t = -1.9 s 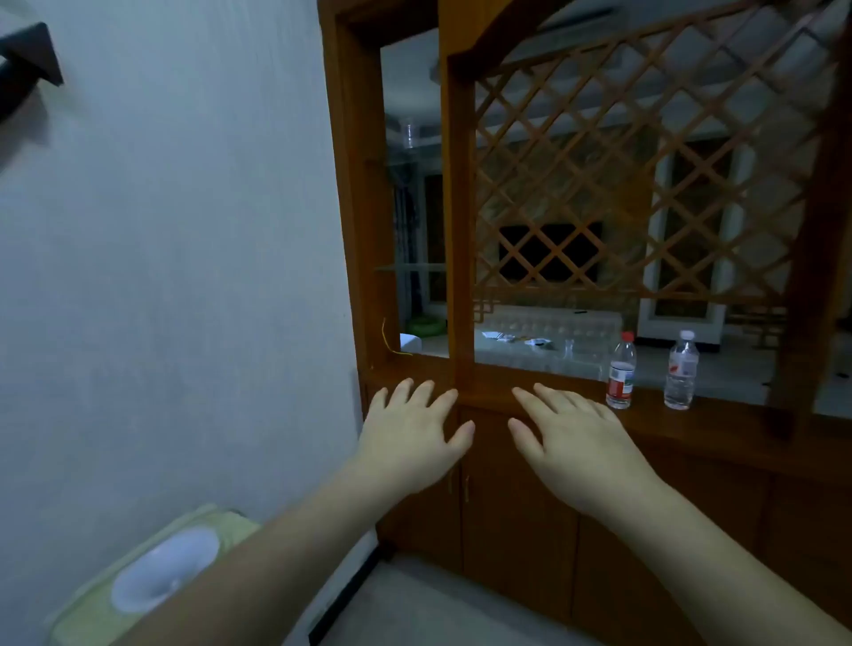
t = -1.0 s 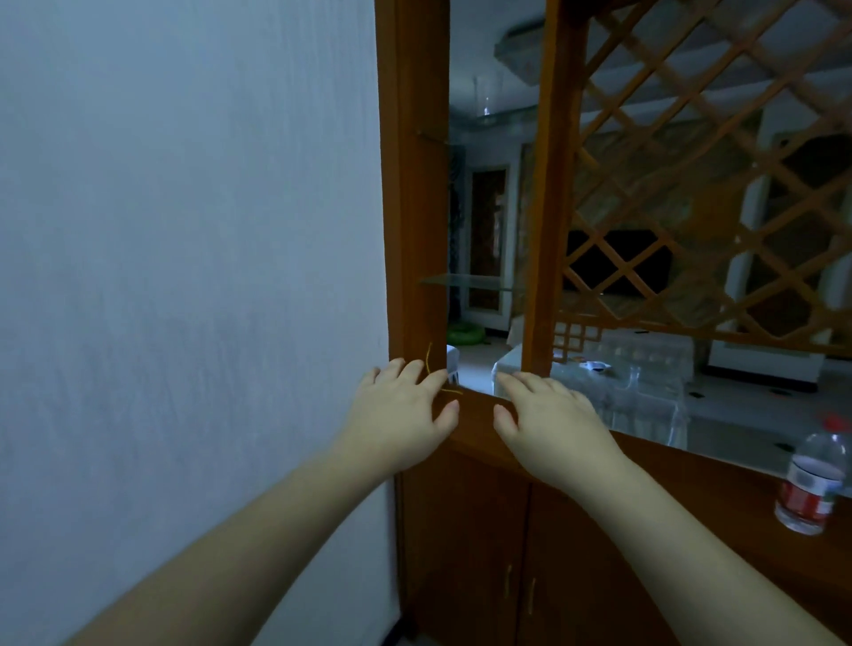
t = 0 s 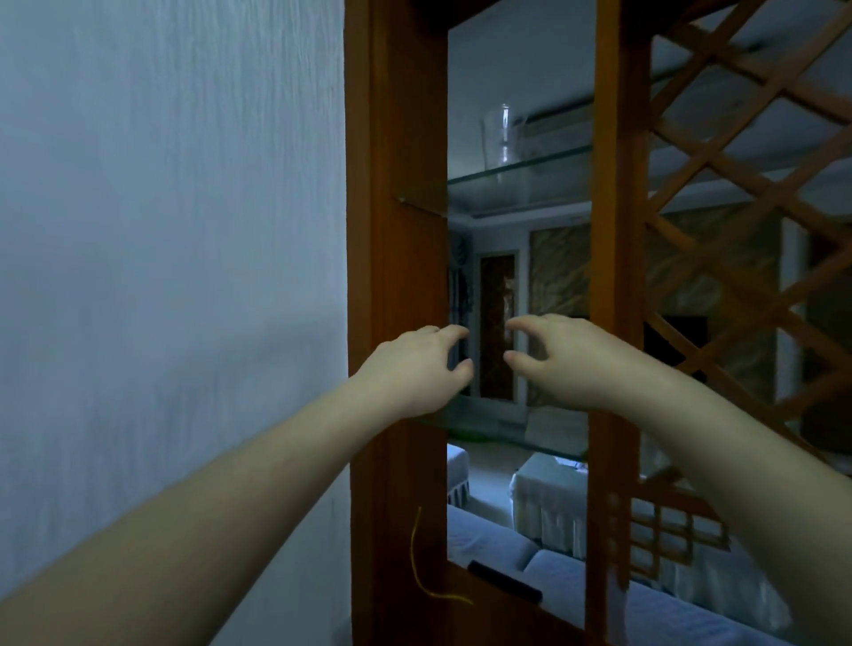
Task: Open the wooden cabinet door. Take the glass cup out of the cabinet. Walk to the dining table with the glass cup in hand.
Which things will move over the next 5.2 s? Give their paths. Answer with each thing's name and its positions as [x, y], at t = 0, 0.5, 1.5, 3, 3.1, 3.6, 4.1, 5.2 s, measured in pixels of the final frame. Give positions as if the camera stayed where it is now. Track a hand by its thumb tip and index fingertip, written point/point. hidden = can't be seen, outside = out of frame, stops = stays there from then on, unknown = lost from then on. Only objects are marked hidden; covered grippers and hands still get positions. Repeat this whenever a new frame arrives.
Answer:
clear cup: [503, 137] [503, 137] [496, 139] [436, 225] [453, 243] [593, 350] outside hidden
left hand: [474, 357]/[470, 319] [443, 233]/[448, 209] [510, 160]/[484, 145] [427, 233]/[454, 236] [447, 251]/[472, 256] [572, 360]/[616, 382] outside unknown
right hand: [496, 348]/[498, 311] [457, 240]/[466, 209] [467, 113]/[515, 124] [428, 181]/[446, 196] [441, 201]/[459, 213] [577, 311]/[603, 292] outside unknown

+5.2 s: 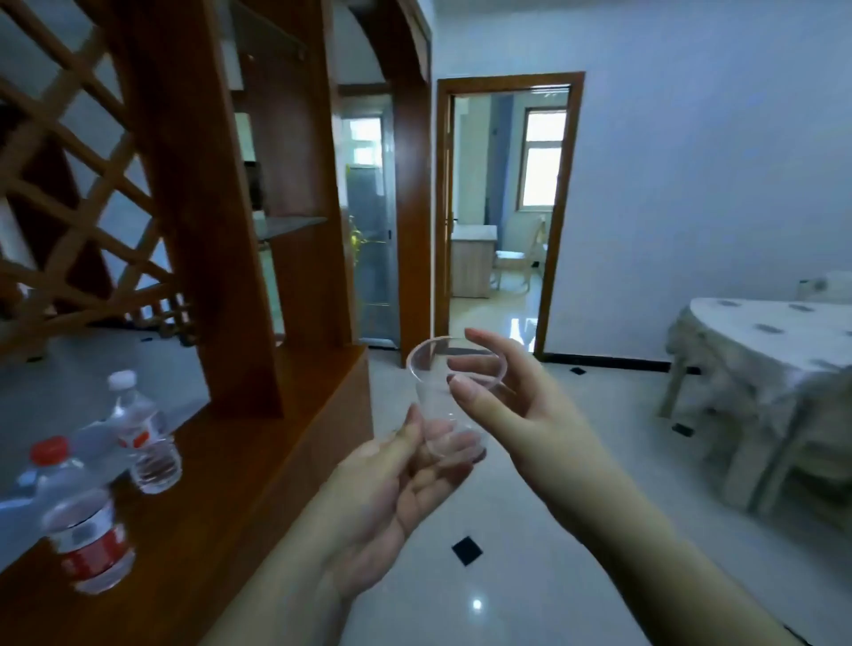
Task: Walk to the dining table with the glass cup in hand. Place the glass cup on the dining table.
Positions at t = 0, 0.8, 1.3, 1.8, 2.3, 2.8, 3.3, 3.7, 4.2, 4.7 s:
clear cup: [455, 396] [777, 348] [754, 302] [824, 299] outside [824, 287] [839, 281] outside outside [851, 335]
left hand: [415, 408]/[453, 422] [735, 350]/[769, 372] [729, 304]/[747, 325] [802, 300]/[817, 318] [841, 296]/outside [809, 288]/[819, 303] [825, 283]/[832, 296] outside [845, 312]/[851, 317] [839, 337]/[843, 345]
right hand: [452, 390]/[461, 328] [793, 333]/[794, 304] [760, 286]/[770, 274] [830, 284]/[843, 272] outside [829, 273]/[836, 268] [840, 270]/[851, 266] outside [846, 303]/outside [841, 327]/outside

